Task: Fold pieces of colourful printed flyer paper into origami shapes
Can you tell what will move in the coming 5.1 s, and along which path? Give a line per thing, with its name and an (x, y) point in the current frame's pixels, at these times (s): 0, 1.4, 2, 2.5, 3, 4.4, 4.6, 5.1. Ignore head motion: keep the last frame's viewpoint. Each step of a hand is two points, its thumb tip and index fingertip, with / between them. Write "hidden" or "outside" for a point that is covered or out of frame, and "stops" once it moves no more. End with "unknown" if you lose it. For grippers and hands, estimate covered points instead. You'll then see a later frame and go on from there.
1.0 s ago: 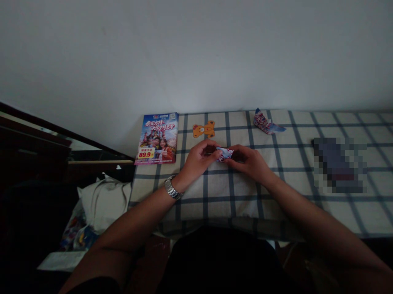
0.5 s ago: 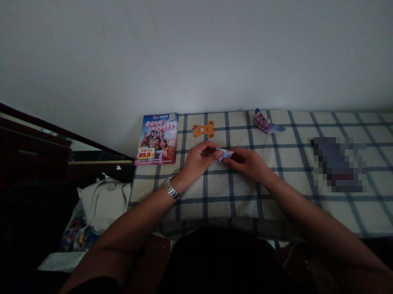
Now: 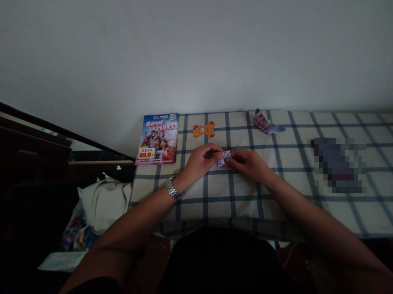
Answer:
folded colourful flyer paper: (223, 158) (224, 160) (225, 164) (225, 166) (225, 163) (224, 154) stops
left hand: (224, 154)/(223, 153) (223, 154)/(223, 156) (225, 158)/(224, 160) (226, 160)/(223, 163) (225, 155)/(224, 157) (223, 153)/(217, 156) (224, 155)/(217, 157) (226, 157)/(222, 159)
right hand: (226, 161)/(225, 163) (227, 159)/(227, 162) (228, 158)/(232, 166) (228, 161)/(232, 169) (228, 157)/(231, 164) (226, 159)/(226, 159) (225, 161)/(226, 163) (226, 158)/(229, 161)

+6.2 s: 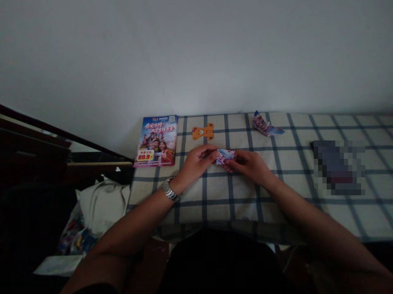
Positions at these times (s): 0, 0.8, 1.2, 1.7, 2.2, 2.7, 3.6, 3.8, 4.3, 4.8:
folded colourful flyer paper: (225, 157) (223, 166) (224, 164) (223, 162) (225, 159) (223, 151) (223, 155) stops
left hand: (222, 154)/(219, 154) (224, 160)/(220, 164) (225, 160)/(223, 159) (223, 160)/(223, 160) (220, 155)/(220, 153) (212, 150)/(210, 148) (214, 156)/(220, 154) (218, 164)/(219, 156) (214, 159)/(212, 155) (218, 163)/(220, 157)
right hand: (226, 163)/(226, 164) (226, 162)/(226, 163) (228, 158)/(229, 162) (227, 160)/(227, 161) (232, 155)/(234, 157) (236, 150)/(237, 149) (232, 160)/(227, 156) (232, 159)/(229, 157) (234, 157)/(234, 154) (232, 158)/(233, 156)

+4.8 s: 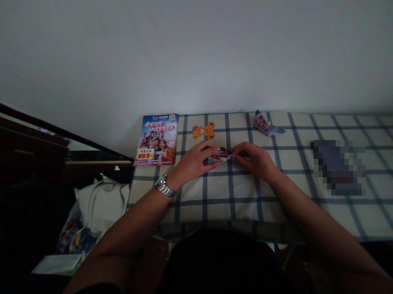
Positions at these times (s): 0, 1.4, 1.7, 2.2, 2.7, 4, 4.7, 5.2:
right hand: (233, 158)/(233, 156) (228, 161)/(226, 158) (228, 160)/(228, 160) (227, 161)/(227, 158) (228, 163)/(223, 158) (228, 162)/(228, 160) (232, 158)/(232, 159) (233, 159)/(233, 159)

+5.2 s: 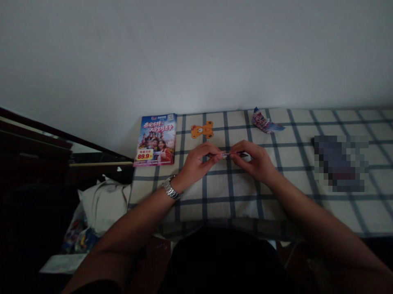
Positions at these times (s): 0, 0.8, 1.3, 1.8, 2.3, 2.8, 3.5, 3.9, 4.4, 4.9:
right hand: (232, 157)/(232, 158) (229, 159)/(228, 158) (229, 157)/(228, 157) (229, 158)/(226, 157) (230, 158)/(227, 157) (230, 159)/(228, 157) (232, 156)/(228, 155) (233, 154)/(231, 152) (231, 155)/(227, 150) (231, 157)/(226, 155)

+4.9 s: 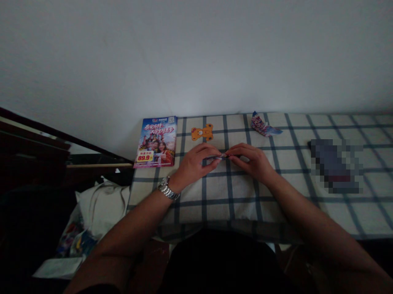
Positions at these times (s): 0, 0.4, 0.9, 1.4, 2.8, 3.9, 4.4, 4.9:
left hand: (219, 161)/(221, 157) (217, 159)/(218, 159) (217, 156)/(219, 155) (225, 161)/(227, 153) (223, 161)/(224, 153) (228, 166)/(225, 151) (225, 162)/(223, 149) (226, 160)/(222, 152)

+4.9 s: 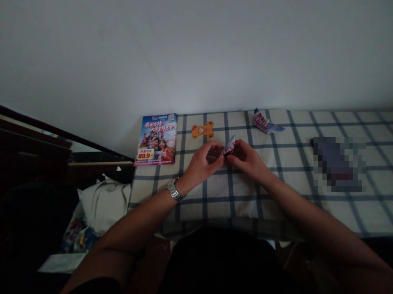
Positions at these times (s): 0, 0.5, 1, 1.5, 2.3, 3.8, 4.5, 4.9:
folded colourful flyer paper: (228, 149) (227, 150) (226, 149) (226, 149) (226, 151) (225, 157) (225, 151) (226, 150)
left hand: (226, 158)/(223, 150) (226, 160)/(223, 152) (224, 159)/(220, 151) (223, 158)/(220, 151) (223, 157)/(219, 151) (222, 167)/(230, 150) (228, 161)/(228, 145) (228, 161)/(226, 145)
right hand: (226, 157)/(229, 150) (225, 159)/(229, 153) (226, 160)/(228, 153) (227, 160)/(229, 151) (227, 160)/(230, 152) (227, 167)/(229, 156) (227, 163)/(231, 153) (227, 162)/(232, 153)

